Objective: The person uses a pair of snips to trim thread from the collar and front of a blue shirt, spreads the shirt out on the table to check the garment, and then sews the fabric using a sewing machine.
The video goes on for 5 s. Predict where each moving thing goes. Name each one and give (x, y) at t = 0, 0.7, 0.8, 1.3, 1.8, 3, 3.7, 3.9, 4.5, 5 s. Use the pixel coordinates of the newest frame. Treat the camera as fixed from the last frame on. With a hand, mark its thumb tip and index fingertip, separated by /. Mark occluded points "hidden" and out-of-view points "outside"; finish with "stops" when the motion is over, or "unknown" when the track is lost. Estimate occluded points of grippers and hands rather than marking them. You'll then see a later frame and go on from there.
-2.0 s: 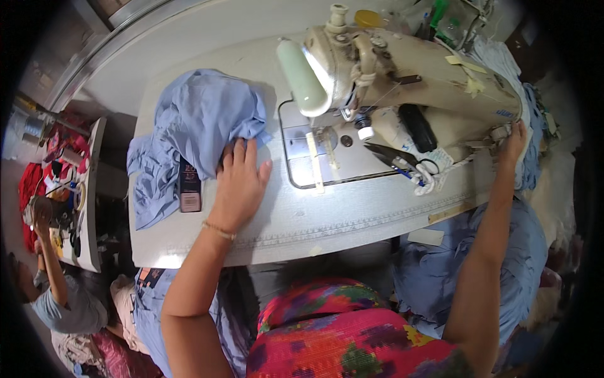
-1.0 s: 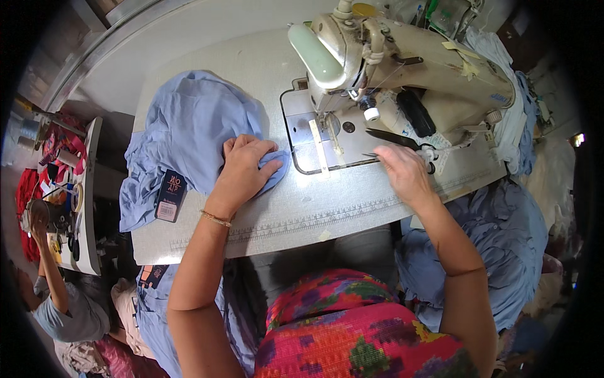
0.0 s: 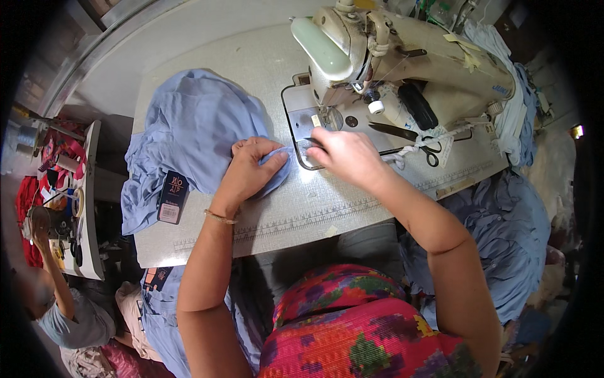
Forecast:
light blue shirt with hang tag: (198, 140) (208, 148) (208, 147) (209, 150) (210, 150) (213, 150) (215, 150) (215, 148) (215, 149) (219, 154)
black thread snips with blue handle: (315, 144) (331, 151) (333, 151) (319, 168) (331, 160) (330, 159) (331, 188) (321, 178) (323, 171) (349, 168)
left hand: (284, 159)/(282, 155) (304, 186)/(298, 181) (304, 183)/(299, 180) (290, 176)/(288, 170) (293, 174)/(297, 173) (299, 181)/(298, 172) (305, 180)/(304, 177) (307, 181)/(306, 176) (308, 183)/(307, 178) (296, 221)/(290, 218)
right hand: (308, 153)/(319, 142) (307, 153)/(318, 159) (311, 160)/(319, 158) (305, 185)/(295, 161) (322, 171)/(316, 158) (309, 171)/(306, 152) (326, 194)/(328, 180) (320, 188)/(327, 179) (321, 179)/(329, 174) (338, 176)/(338, 163)

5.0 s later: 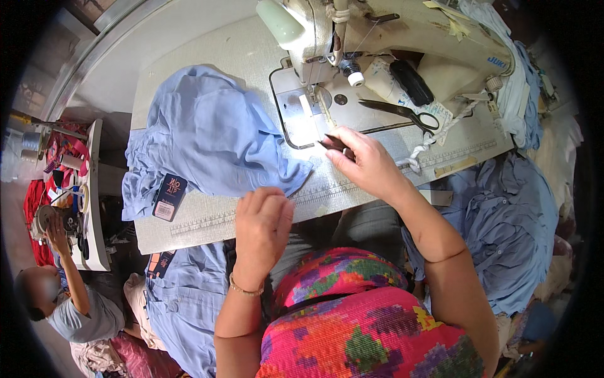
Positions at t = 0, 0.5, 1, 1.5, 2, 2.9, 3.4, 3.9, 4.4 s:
black thread snips with blue handle: (338, 146) (322, 177) (312, 187) (323, 181) (313, 183) (320, 170) (331, 169) (323, 184) (316, 190)
left hand: (287, 203)/(280, 199) (292, 186)/(286, 180) (291, 186)/(289, 183) (291, 187)/(288, 186) (292, 191)/(289, 190) (284, 191)/(280, 189) (296, 214)/(289, 208) (288, 193)/(285, 190) (288, 195)/(284, 192)
right hand: (328, 155)/(328, 142) (318, 185)/(312, 169) (323, 195)/(312, 186) (320, 190)/(320, 178) (308, 190)/(315, 181) (316, 176)/(325, 169) (324, 174)/(329, 164) (320, 192)/(321, 179) (315, 197)/(316, 185)

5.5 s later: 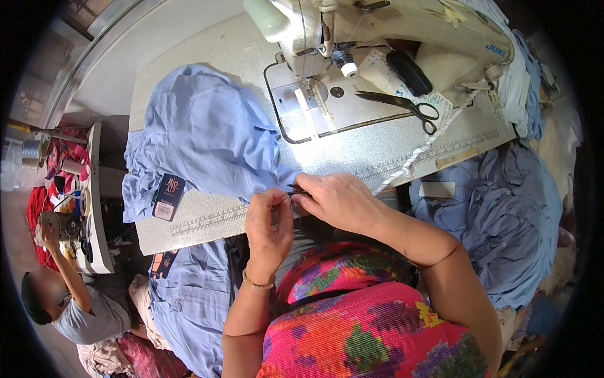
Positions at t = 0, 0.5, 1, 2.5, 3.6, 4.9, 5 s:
light blue shirt with hang tag: (206, 140) (207, 138) (206, 137) (204, 138) (206, 138) (204, 154) (206, 152)
black thread snips with blue handle: (302, 191) (308, 180) (325, 160) (316, 162) (322, 151) (322, 176) (329, 168)
left hand: (283, 202)/(280, 196) (291, 218)/(292, 210) (286, 185)/(285, 171) (291, 180)/(284, 174) (314, 220)/(309, 219) (287, 182)/(297, 183) (288, 179)/(298, 181)
right hand: (298, 198)/(308, 189) (309, 187)/(317, 182) (334, 169)/(326, 156) (305, 176)/(295, 142) (307, 167)/(301, 133) (305, 183)/(308, 174) (310, 178)/(313, 169)

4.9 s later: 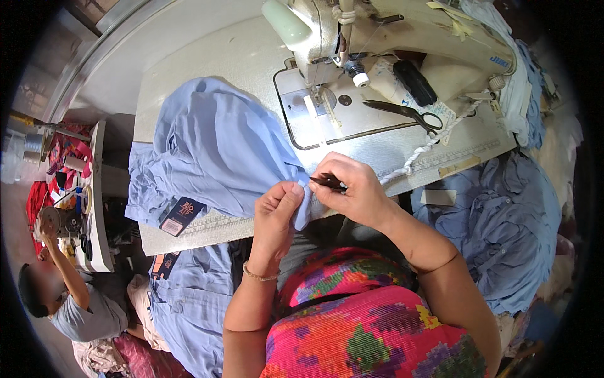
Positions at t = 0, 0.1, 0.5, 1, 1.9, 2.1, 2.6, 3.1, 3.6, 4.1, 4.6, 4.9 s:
black thread snips with blue handle: (330, 182) (337, 174) (341, 168) (334, 174) (323, 161) (324, 159) (325, 165) (327, 167) (319, 184) (315, 182) (330, 153) (330, 150)
left hand: (295, 187)/(305, 188) (296, 184)/(306, 186) (293, 180)/(304, 183) (297, 177)/(306, 183) (300, 183)/(307, 183) (299, 191)/(293, 184) (309, 193)/(304, 185) (302, 190)/(306, 193) (304, 194)/(307, 196) (303, 193)/(305, 195) (304, 216)/(305, 215) (332, 253)/(326, 249)
right hand: (313, 189)/(316, 180) (318, 184)/(321, 175) (337, 182)/(327, 168) (326, 192)/(326, 180) (308, 184)/(298, 155) (308, 180)/(298, 157) (311, 181)/(304, 159) (318, 182)/(313, 161) (324, 192)/(328, 180) (321, 187)/(325, 177) (311, 173)/(306, 146) (312, 169)/(309, 149)

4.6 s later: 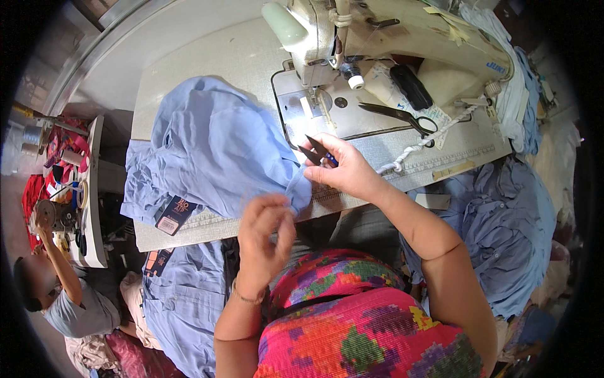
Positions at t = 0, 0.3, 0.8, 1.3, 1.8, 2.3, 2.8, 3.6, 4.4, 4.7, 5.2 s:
light blue shirt with hang tag: (213, 153) (212, 156) (212, 155) (210, 154) (210, 155) (211, 154) (214, 156) (216, 160) (233, 167) stops
black thread snips with blue handle: (320, 154) (320, 151) (321, 150) (316, 193) (313, 194) (301, 193) (337, 150) (380, 128) stops
left hand: (295, 217)/(295, 216) (323, 254)/(317, 251) (283, 193)/(279, 189) (284, 192)/(290, 190) (284, 198)/(284, 197) (288, 200)/(291, 201) (300, 209)/(296, 206) (278, 214)/(273, 213) (328, 228)/(332, 209) (328, 223)/(330, 210) (325, 235)/(325, 222)
right hand: (302, 175)/(298, 149) (303, 171)/(300, 151) (304, 170)/(299, 148) (308, 201)/(309, 187) (303, 204)/(305, 189) (303, 201)/(306, 190) (344, 157)/(340, 145) (319, 201)/(320, 193) (319, 153)/(307, 149) (326, 151)/(313, 143) (323, 149)/(316, 138)

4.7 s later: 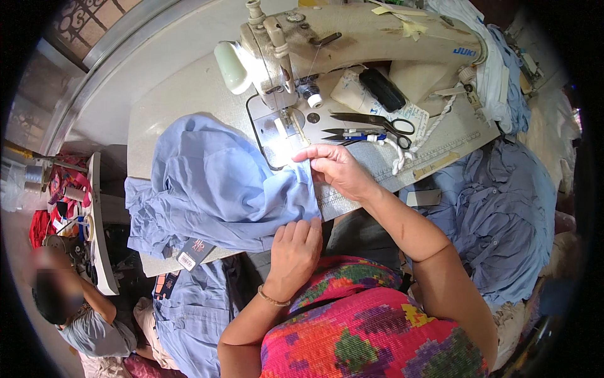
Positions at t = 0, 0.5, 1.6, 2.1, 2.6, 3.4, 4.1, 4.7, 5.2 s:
light blue shirt with hang tag: (223, 189) (224, 191) (120, 169) (200, 209) (212, 198) (151, 335) outside (286, 256) (280, 228)
left hand: (317, 233)/(317, 221) (315, 245)/(313, 233) (69, 241)/(51, 234) (194, 252)/(186, 246) (196, 173)/(188, 163) unknown
right hand: (307, 166)/(293, 160) (305, 164)/(297, 154) (268, 154)/(228, 116) (298, 207)/(295, 202) (274, 148)/(257, 121) (386, 88)/(351, 48) unknown

